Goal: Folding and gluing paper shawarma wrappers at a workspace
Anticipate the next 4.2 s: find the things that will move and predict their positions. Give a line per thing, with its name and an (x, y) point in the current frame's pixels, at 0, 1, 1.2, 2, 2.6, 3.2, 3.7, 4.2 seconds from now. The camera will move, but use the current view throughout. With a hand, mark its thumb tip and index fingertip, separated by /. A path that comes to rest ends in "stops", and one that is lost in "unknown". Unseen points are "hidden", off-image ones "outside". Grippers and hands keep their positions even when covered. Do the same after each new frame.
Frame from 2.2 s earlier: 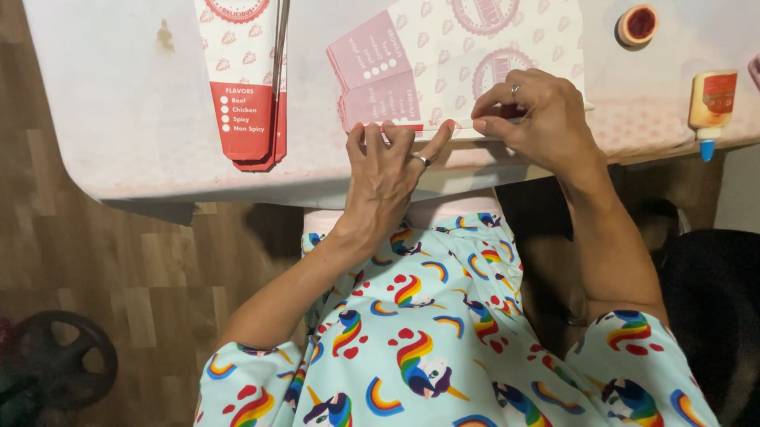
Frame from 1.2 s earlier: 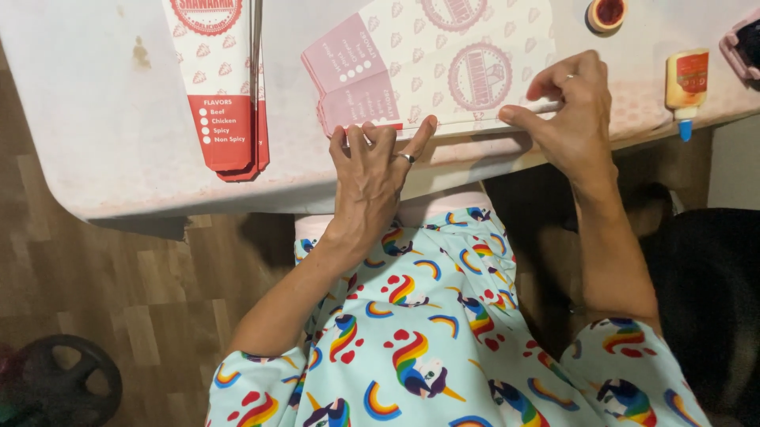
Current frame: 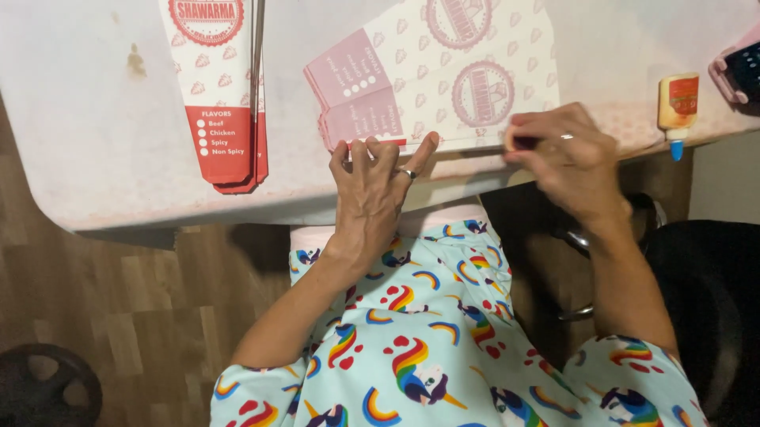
small round orange cap with red inside: (518, 140) (421, 143) (432, 138) (377, 142) hidden hidden (293, 138) (293, 138)
red and white paper shawarma wrapper: (445, 74) (436, 68) (431, 68) (428, 72) (432, 73) (432, 71) (430, 66) (431, 57)
left hand: (386, 173)/(434, 136) (402, 168)/(398, 139) (404, 168)/(392, 139) (402, 174)/(390, 135) (391, 146)/(381, 134) (320, 142)/(313, 121) (409, 171)/(416, 155) (434, 157)/(409, 119)
right hand: (506, 147)/(512, 131) (413, 156)/(413, 134) (426, 153)/(430, 118) (387, 162)/(395, 117) (443, 148)/(443, 136) (446, 138)/(444, 134) (440, 125)/(438, 131) (433, 21)/(442, 17)

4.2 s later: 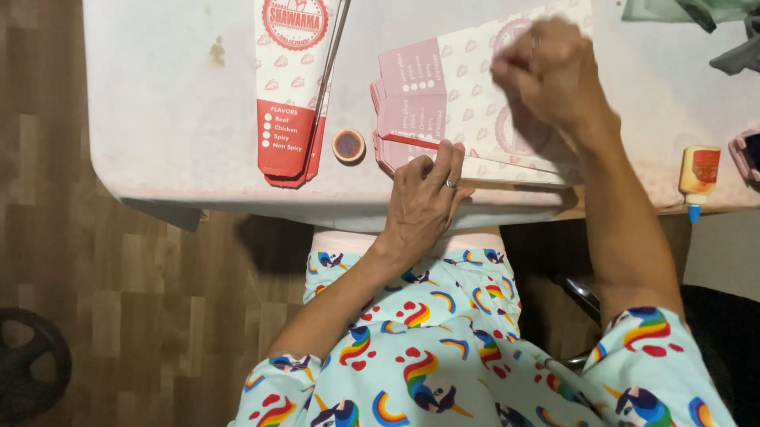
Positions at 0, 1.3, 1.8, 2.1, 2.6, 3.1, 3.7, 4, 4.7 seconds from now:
red and white paper shawarma wrapper: (487, 95) (493, 128) stops
left hand: (474, 184)/(459, 146) (438, 143)/(437, 146) (425, 147)/(427, 147) (425, 147)/(424, 150) (429, 152)/(422, 152) (435, 154)/(433, 151) (448, 152)/(449, 154) (453, 155)/(455, 153) (486, 180)/(509, 148)
right hand: (492, 64)/(501, 63) (475, 154)/(482, 153) (503, 163)/(503, 162) (563, 167)/(564, 171) (561, 167)/(559, 173) (554, 165)/(557, 171) (543, 167)/(529, 165) (529, 168)/(534, 167) (515, 182)/(516, 165)

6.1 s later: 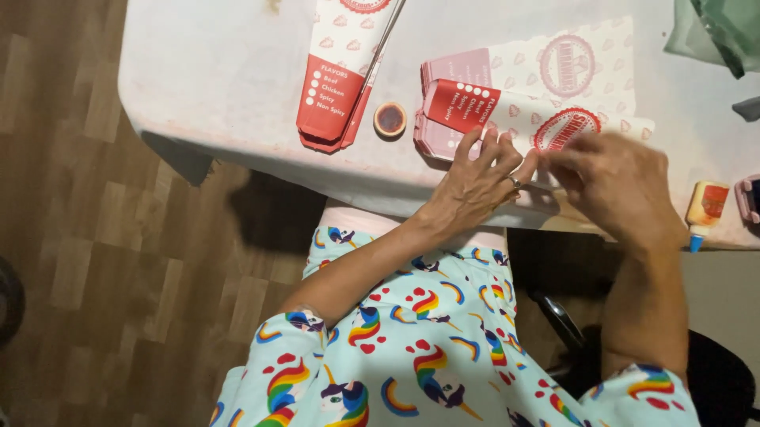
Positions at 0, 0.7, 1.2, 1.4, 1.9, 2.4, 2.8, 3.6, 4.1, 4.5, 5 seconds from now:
small round orange cap with red inside: (389, 120) hidden hidden hidden hidden (670, 139) (666, 147) (666, 147) (659, 144) (576, 105) (625, 118)
red and white paper shawarma wrapper: (532, 128) (530, 122) (553, 120) (536, 124) (552, 120) (538, 126) (550, 125) (557, 127) (556, 125) (543, 124) (554, 126)
left hand: (520, 189)/(535, 152) (518, 185)/(517, 172) (523, 195)/(520, 175) (525, 198)/(532, 154) (518, 202)/(521, 179) (509, 205)/(536, 153) (516, 174)/(541, 152) (454, 134)/(474, 134) (470, 149)/(517, 133) (461, 171)/(516, 147) (463, 169)/(508, 150)
right hand: (557, 171)/(544, 159) (509, 117)/(508, 106) (448, 98)/(439, 81) (576, 126)/(579, 104) (441, 95)/(428, 94) (656, 142)/(664, 128) (585, 181)/(591, 176) (594, 181)/(599, 177) (633, 157)/(654, 145) (559, 121)/(566, 96) (459, 102)/(454, 85)

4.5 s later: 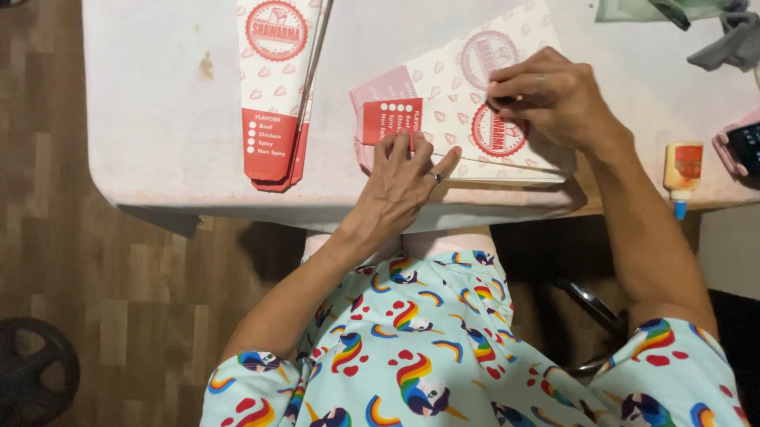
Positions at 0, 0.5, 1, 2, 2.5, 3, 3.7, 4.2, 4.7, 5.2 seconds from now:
small round orange cap with red inside: (499, 100) (556, 100) (610, 101) stops
red and white paper shawarma wrapper: (468, 125) (473, 126) (472, 127) (274, 84) (276, 93) stops
left hand: (413, 182)/(456, 150) (411, 180)/(449, 154) (425, 144)/(437, 157) (301, 117)/(239, 87) (343, 116)/(276, 78) (401, 179)/(370, 120) (403, 180)/(373, 121) (400, 180)/(378, 153) (401, 176)/(377, 157) (405, 176)/(378, 150)
right hand: (496, 115)/(493, 91) (391, 118)/(379, 105) (602, 107)/(604, 89) (597, 110)/(610, 87) (512, 158)/(517, 138) (543, 187)/(580, 145) (541, 190)/(575, 152) (544, 187)/(574, 153) (530, 175)/(548, 148) (462, 177)/(469, 166)

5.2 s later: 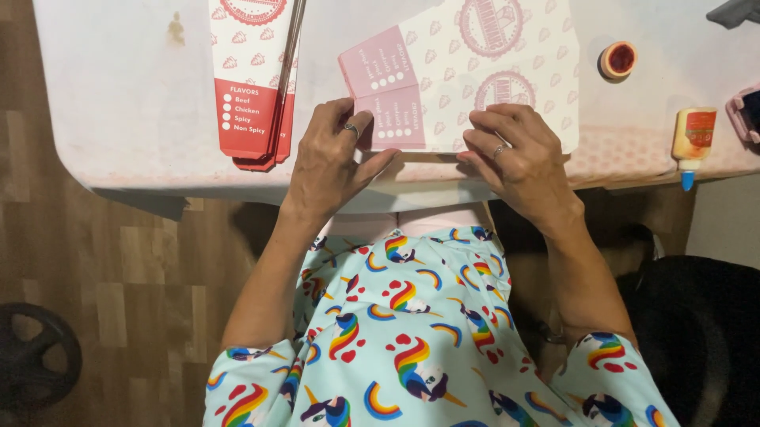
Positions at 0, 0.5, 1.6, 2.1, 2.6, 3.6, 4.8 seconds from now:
left hand: (396, 148)/(366, 120) (397, 148)/(365, 115) (397, 149)/(365, 113) (378, 136)/(369, 141) (379, 128)/(364, 141) (402, 155)/(410, 136) (429, 201)/(472, 130)
right hand: (458, 148)/(465, 135) (461, 144)/(464, 135) (420, 144)/(424, 146) (420, 140)/(428, 142) (425, 132)/(431, 128) (458, 135)/(465, 133) (503, 135)/(511, 126)

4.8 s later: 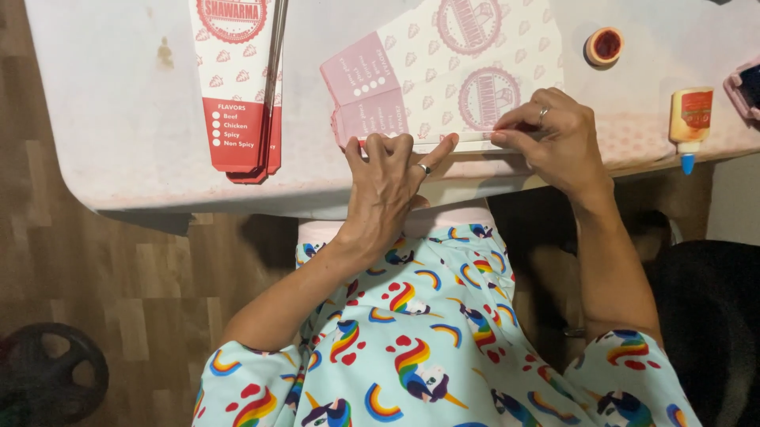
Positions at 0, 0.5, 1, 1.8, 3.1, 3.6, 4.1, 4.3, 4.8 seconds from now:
small round orange cap with red inside: (603, 46) (603, 46) (603, 46) (512, 130) (416, 144) (395, 141) (439, 135) (432, 133) (417, 128)
left hand: (422, 204)/(456, 132) (424, 198)/(464, 132) (419, 196)/(458, 134) (415, 196)/(451, 132) (422, 178)/(402, 136) (426, 179)/(407, 136) (451, 146)/(437, 129) (383, 149)/(375, 140) (428, 136)/(420, 128)
right hand: (490, 135)/(496, 125) (513, 135)/(532, 129) (559, 131)/(566, 123) (501, 141)/(503, 128) (405, 158)/(403, 134) (383, 158)/(390, 103) (455, 148)/(454, 135) stops

